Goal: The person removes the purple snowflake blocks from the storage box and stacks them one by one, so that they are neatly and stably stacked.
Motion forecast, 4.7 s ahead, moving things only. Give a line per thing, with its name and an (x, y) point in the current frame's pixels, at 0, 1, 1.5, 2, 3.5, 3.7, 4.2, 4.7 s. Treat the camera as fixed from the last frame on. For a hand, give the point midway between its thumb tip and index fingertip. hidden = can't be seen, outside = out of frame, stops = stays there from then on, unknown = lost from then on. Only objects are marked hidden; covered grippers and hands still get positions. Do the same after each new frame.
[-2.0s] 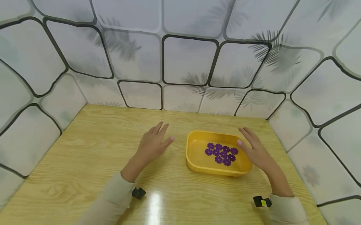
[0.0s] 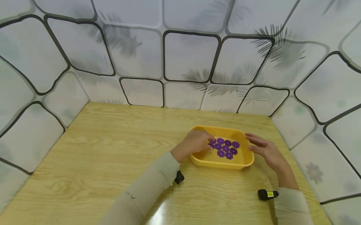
purple snowflake block: (212, 146) (211, 147) (211, 149) (214, 144) (161, 144) (156, 146) (153, 146) (154, 148)
left hand: (213, 145) (212, 147) (211, 150) (216, 145) (164, 146) (158, 147) (156, 148) (170, 139)

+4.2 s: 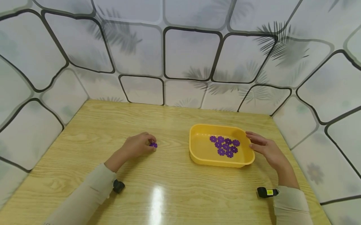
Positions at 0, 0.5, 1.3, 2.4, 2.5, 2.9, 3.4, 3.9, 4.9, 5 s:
purple snowflake block: (213, 139) (213, 139) (213, 139) (213, 139) (214, 140) (214, 143) (214, 144) (217, 139) (177, 134) (172, 135)
left hand: (156, 146) (171, 138) (216, 136) (214, 140) (215, 141) (215, 144) (215, 145) (218, 141) (180, 135) (175, 136)

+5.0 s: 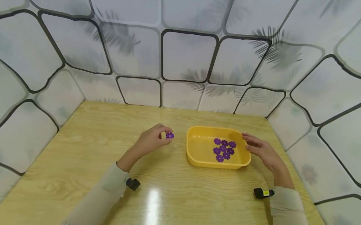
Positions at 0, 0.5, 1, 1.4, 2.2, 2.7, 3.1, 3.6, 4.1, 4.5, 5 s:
purple snowflake block: (170, 136) (154, 142) (149, 145) stops
left hand: (172, 137) (157, 142) (151, 146) (152, 147) (157, 144) (191, 139) (201, 141) (199, 136) (210, 137) (215, 146) (215, 149)

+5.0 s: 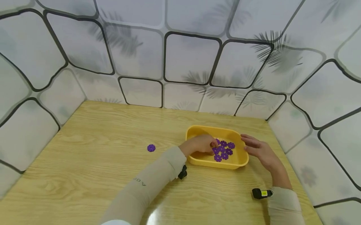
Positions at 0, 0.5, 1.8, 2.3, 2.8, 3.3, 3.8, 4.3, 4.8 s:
purple snowflake block: (215, 151) (215, 151) (202, 139) (174, 138) (155, 143) (151, 146) stops
left hand: (216, 151) (216, 152) (203, 141) (176, 140) (156, 143) (152, 147) (152, 148) (155, 145) (188, 140)

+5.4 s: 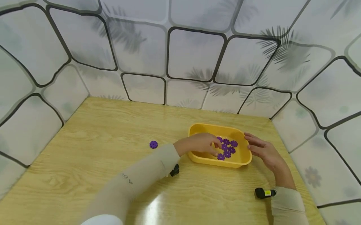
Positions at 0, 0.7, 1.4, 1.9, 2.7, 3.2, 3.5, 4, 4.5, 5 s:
purple snowflake block: (221, 157) (221, 157) (221, 157) (221, 157) (221, 157) (220, 152) (223, 150) (218, 139) (197, 131) (175, 130)
left hand: (219, 153) (219, 152) (221, 155) (221, 154) (222, 153) (222, 154) (223, 152) (218, 141) (198, 133) (177, 132)

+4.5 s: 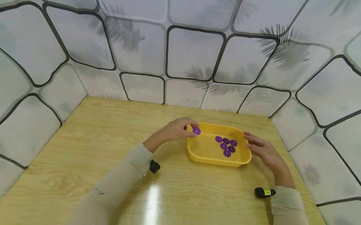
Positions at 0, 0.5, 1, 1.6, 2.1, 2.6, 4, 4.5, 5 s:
purple snowflake block: (196, 131) (174, 130) (157, 138) (153, 143) stops
left hand: (198, 132) (176, 131) (158, 139) (154, 144) (154, 144) (175, 133) (228, 152) stops

